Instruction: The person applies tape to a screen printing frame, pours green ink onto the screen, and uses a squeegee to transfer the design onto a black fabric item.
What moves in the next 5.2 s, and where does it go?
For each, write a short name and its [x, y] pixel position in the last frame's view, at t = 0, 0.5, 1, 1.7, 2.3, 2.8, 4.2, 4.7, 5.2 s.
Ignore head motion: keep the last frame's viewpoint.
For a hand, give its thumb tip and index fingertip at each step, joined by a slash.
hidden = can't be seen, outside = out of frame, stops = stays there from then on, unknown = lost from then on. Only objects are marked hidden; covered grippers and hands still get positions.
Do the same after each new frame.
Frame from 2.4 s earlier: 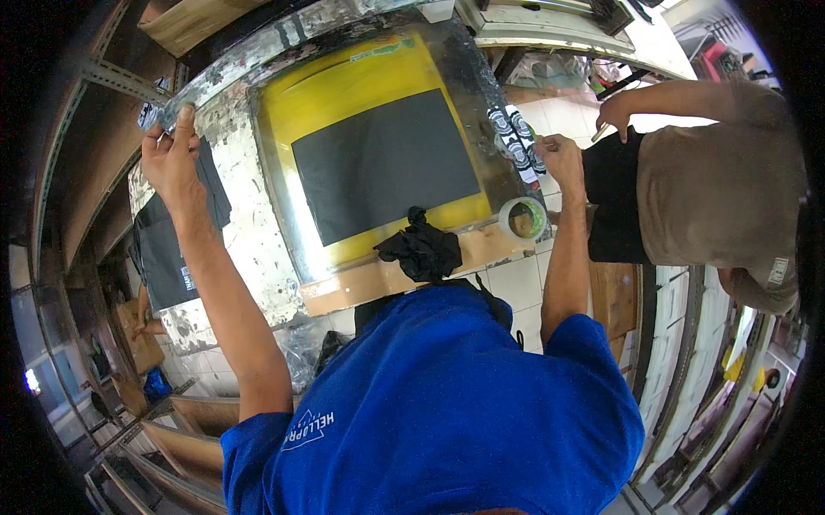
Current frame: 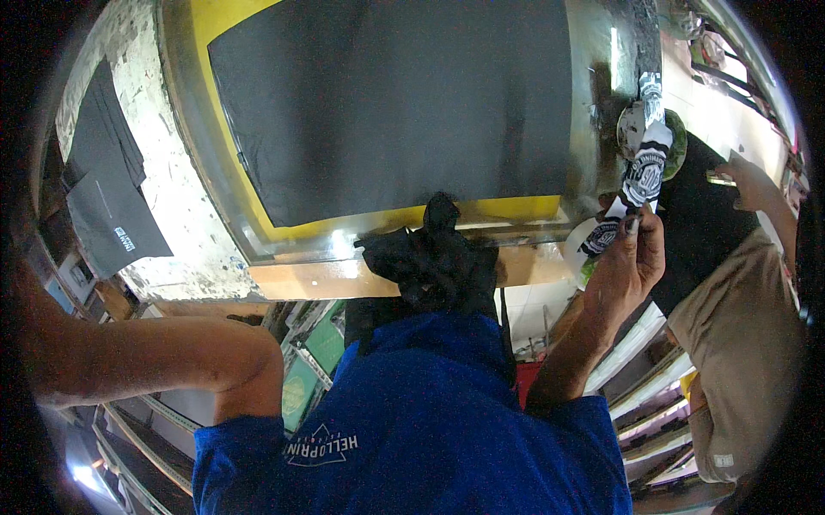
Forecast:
black-and-white printed tape strip: [638, 184] [628, 151] [621, 135] [607, 86] [589, 55] [582, 53] [585, 60] [585, 56] [584, 52]
right hand: [625, 220]/[630, 207] [627, 176]/[634, 164] [623, 155]/[626, 144] [619, 107]/[624, 96] [608, 69]/[611, 65] [600, 66]/[605, 61] [583, 15]/[631, 12] [603, 97]/[645, 65] [617, 107]/[641, 64]

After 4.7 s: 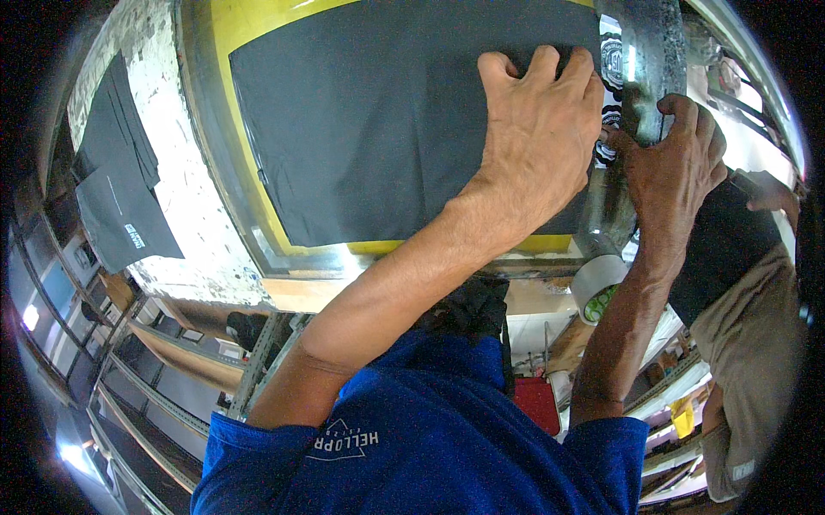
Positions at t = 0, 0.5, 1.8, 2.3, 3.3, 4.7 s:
left hand: [572, 141]/[585, 88] [587, 147]/[595, 89] [434, 70]/outside [429, 38]/outside unknown
right hand: [623, 135]/[668, 107] [638, 151]/[666, 112] unknown

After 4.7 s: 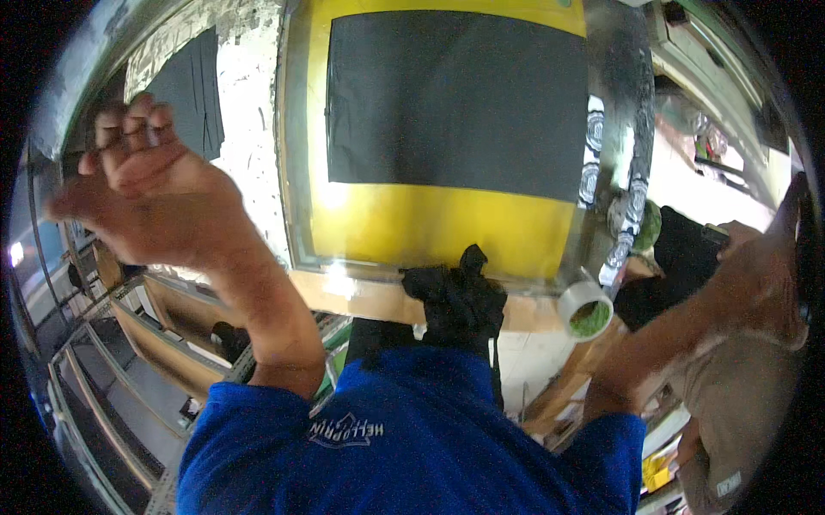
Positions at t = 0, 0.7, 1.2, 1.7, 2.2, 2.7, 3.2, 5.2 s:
screen printing frame with green mesh: [84, 71] outside hidden hidden hidden outside outside hidden

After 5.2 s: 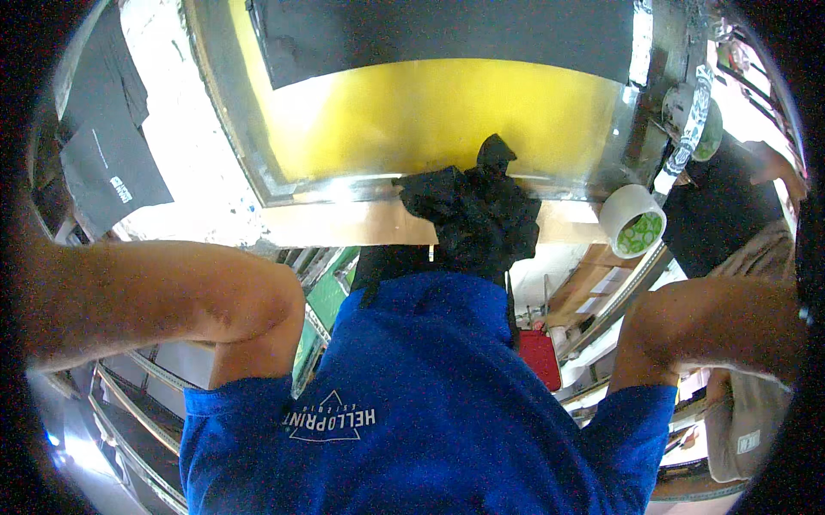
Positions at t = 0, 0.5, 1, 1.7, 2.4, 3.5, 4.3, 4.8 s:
black-and-white printed tape strip: [641, 32] [641, 32] [641, 32] [646, 33] [650, 31] [650, 31] [711, 33] outside

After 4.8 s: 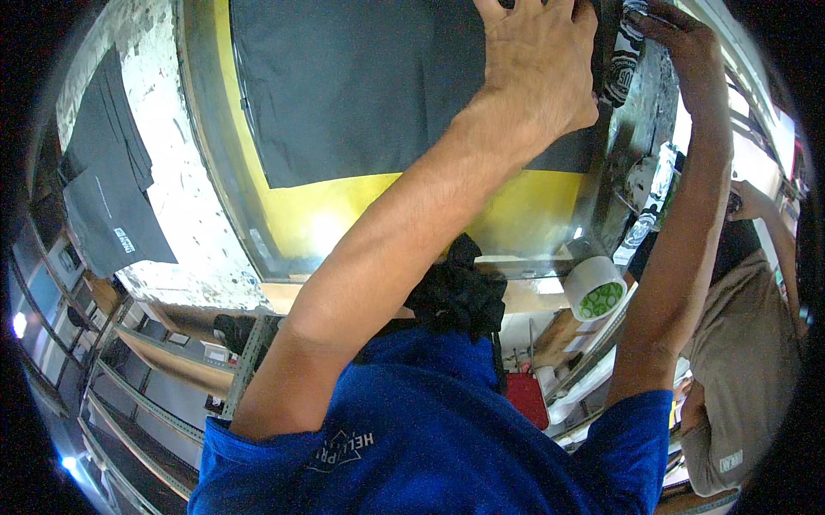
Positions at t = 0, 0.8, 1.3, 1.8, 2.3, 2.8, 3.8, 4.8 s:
black-and-white printed tape strip: [624, 54] [632, 50] [620, 45] [613, 43] stops
right hand: [643, 23]/[651, 15] [640, 20]/[641, 7] [629, 12]/outside [626, 16]/[640, 2] [625, 19]/[639, 3] [621, 17]/outside [623, 18]/[650, 15] [639, 71]/[682, 64]

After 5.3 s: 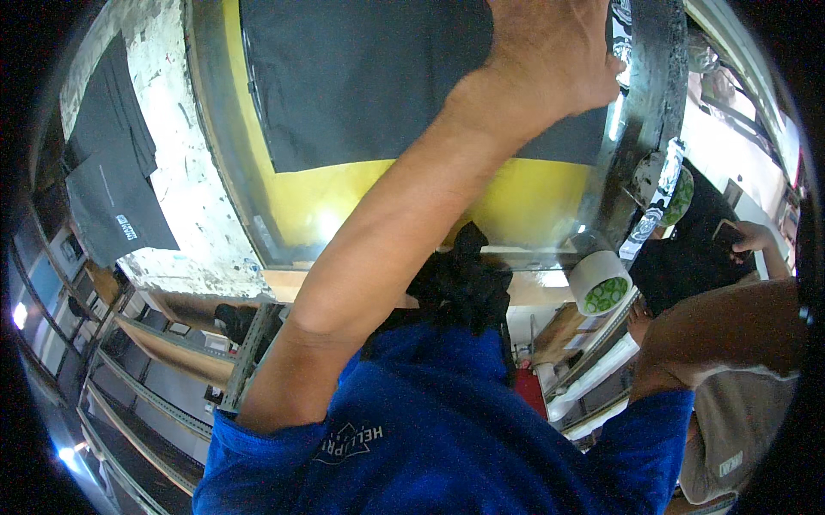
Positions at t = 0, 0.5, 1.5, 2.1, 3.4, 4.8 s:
plain black fabric bag: [420, 70] [420, 70] [420, 70] [444, 105] [201, 131] [146, 190]
left hand: [605, 51]/outside [288, 114]/[267, 80] [323, 115]/[305, 84] [317, 111]/[301, 95] [152, 172]/[135, 173] [253, 194]/[176, 138]

